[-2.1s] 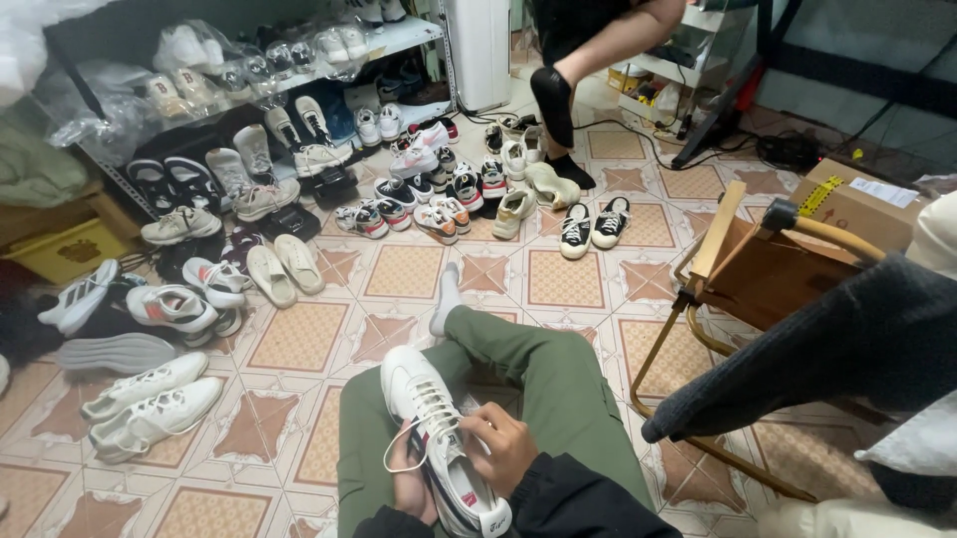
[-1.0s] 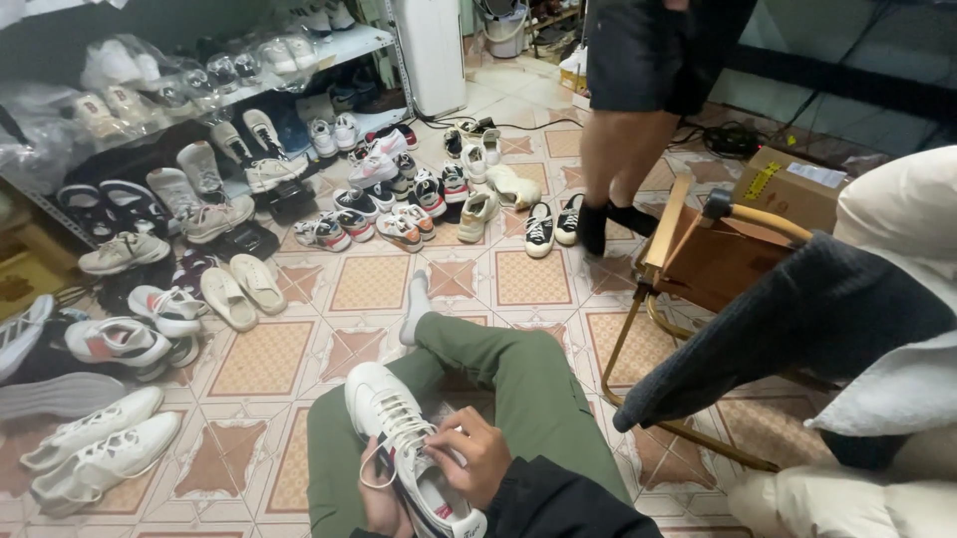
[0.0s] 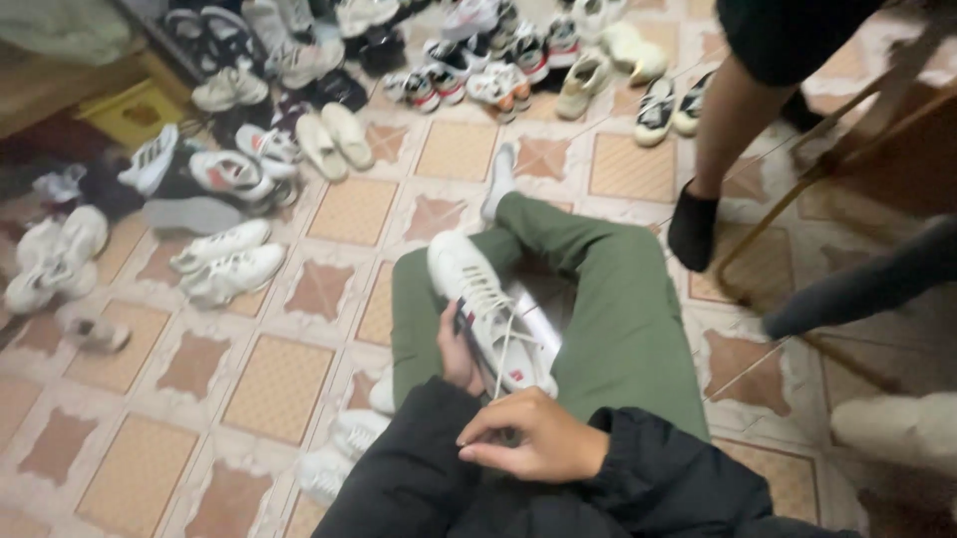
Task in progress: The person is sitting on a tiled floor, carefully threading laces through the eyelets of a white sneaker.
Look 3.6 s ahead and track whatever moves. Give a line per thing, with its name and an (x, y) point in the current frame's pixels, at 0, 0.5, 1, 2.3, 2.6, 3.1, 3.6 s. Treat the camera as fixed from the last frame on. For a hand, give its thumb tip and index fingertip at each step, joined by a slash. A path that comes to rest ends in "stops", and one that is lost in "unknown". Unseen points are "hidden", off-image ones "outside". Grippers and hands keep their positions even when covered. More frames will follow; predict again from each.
white sneaker with navy and red stripes: (487, 314) (487, 319) (490, 315) (483, 314) (484, 316) (451, 303) (462, 298)
white shoelace: (502, 341) (498, 353) (510, 349) (510, 344) (510, 346) (474, 310) (490, 309)
left hand: (452, 305)/(491, 297) (452, 303)/(494, 295) (459, 299)/(487, 292) (451, 308)/(476, 294) (441, 309)/(475, 297) (417, 301)/(440, 276) (431, 292)/(457, 267)
right hand: (472, 455)/(468, 446) (470, 480)/(467, 471) (566, 336)/(548, 348) (519, 352)/(514, 352) (519, 356)/(515, 357) (504, 342)/(502, 341) (515, 325)/(509, 330)

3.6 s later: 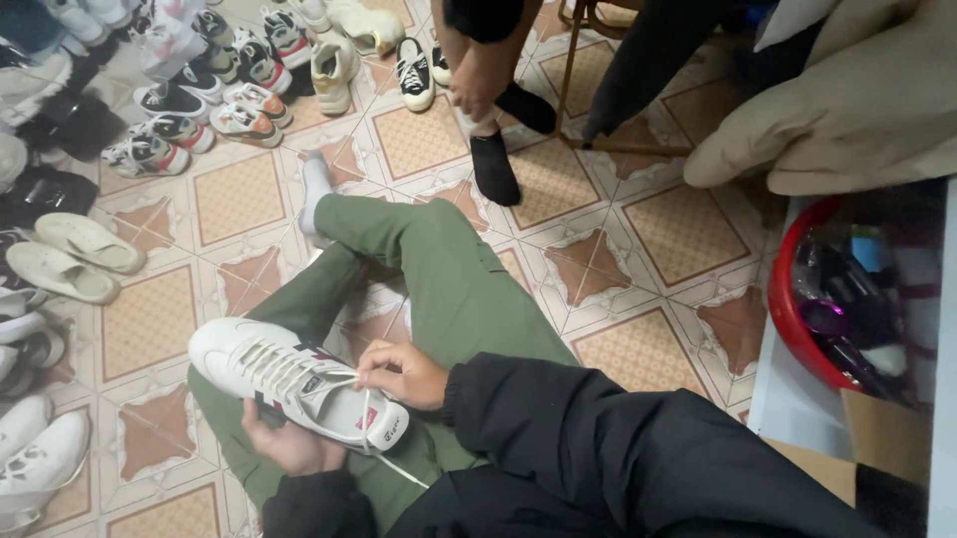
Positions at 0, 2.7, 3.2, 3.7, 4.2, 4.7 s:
white sneaker with navy and red stripes: (296, 384) hidden hidden (338, 367) (333, 390) (323, 388)
white shoelace: (329, 380) hidden hidden hidden (356, 419) (349, 425)

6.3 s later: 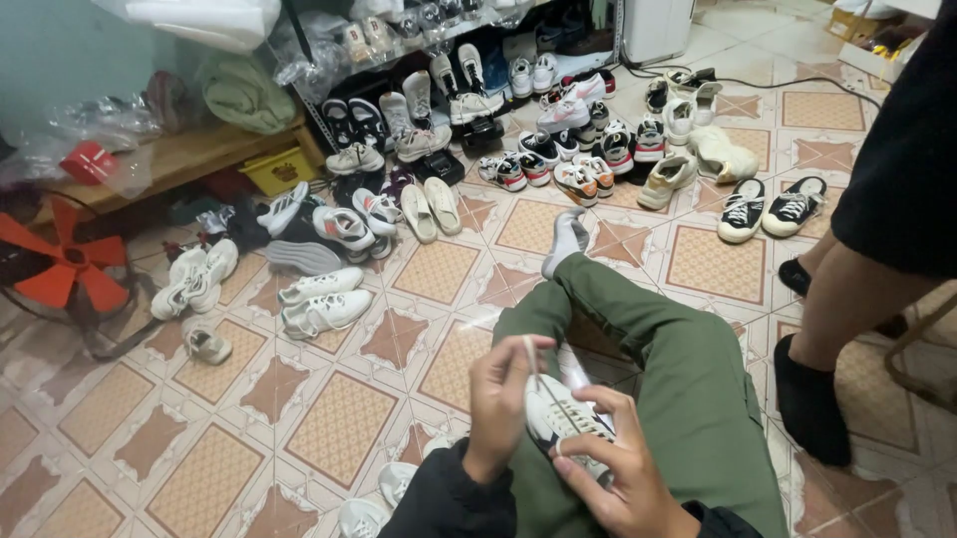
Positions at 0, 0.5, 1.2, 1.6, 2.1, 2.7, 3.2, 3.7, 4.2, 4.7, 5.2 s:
white sneaker with navy and red stripes: (576, 430) (549, 409) (605, 456) (600, 453) (599, 455) (600, 463) stops
white shoelace: (550, 395) (669, 433) (626, 413) (624, 410) (610, 393) (599, 423) (596, 439) (598, 434) (598, 435) (600, 433) (601, 427)
left hand: (527, 351)/(552, 346) (647, 415)/(660, 399) (630, 445)/(629, 418) (620, 431)/(626, 418) (600, 409)/(608, 409) (583, 400)/(597, 411) (589, 411)/(596, 431) (594, 420)/(605, 438) stops
right hand: (561, 467)/(556, 457) (608, 436)/(599, 414) (646, 389)/(627, 392) (635, 390)/(622, 388) (641, 400)/(628, 394) (635, 439)/(626, 445) (616, 448)/(607, 445) (604, 439)/(606, 428) (605, 440)/(600, 428) (610, 445)/(617, 438) (615, 443)/(624, 446)

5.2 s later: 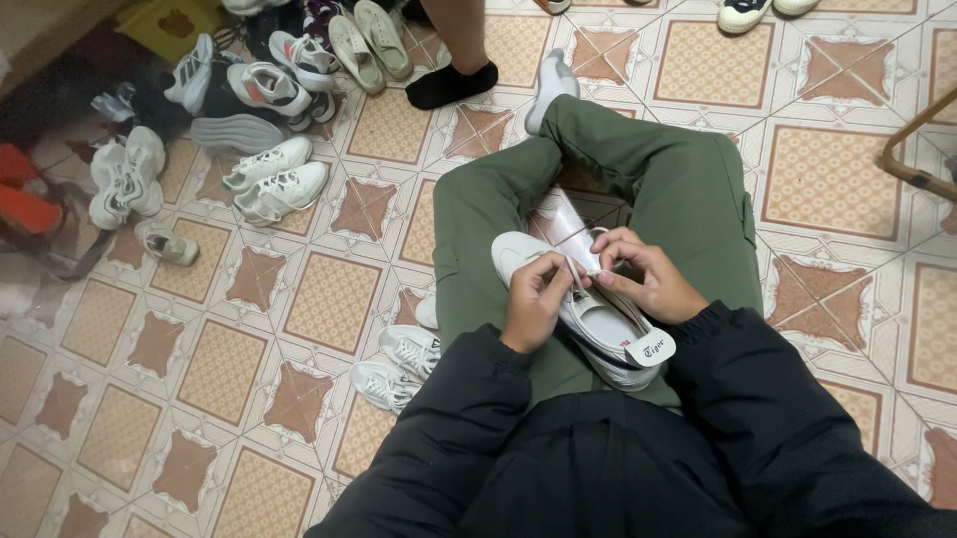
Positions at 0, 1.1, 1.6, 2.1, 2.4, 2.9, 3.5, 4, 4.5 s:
white sneaker with navy and red stripes: (585, 308) (585, 309) (584, 310) (585, 308) (582, 308) (580, 311) (670, 276) (683, 275) (682, 264)
white shoelace: (580, 269) (603, 254) (578, 271) (576, 275) (573, 275) (570, 271) (663, 244) (667, 250) (666, 242)
left hand: (572, 263)/(585, 276) (567, 260)/(576, 278) (567, 263)/(575, 279) (569, 266)/(579, 277) (567, 266)/(575, 278) (565, 259)/(574, 274) (640, 246)/(645, 248) (604, 249)/(619, 252) (526, 239)/(539, 239)
right hand: (595, 281)/(604, 282) (661, 224)/(671, 212) (600, 273)/(583, 260) (593, 279)/(592, 281) (591, 283)/(595, 283) (589, 282)/(595, 277) (700, 275)/(708, 270) (710, 269)/(717, 268) (739, 265)/(741, 259)

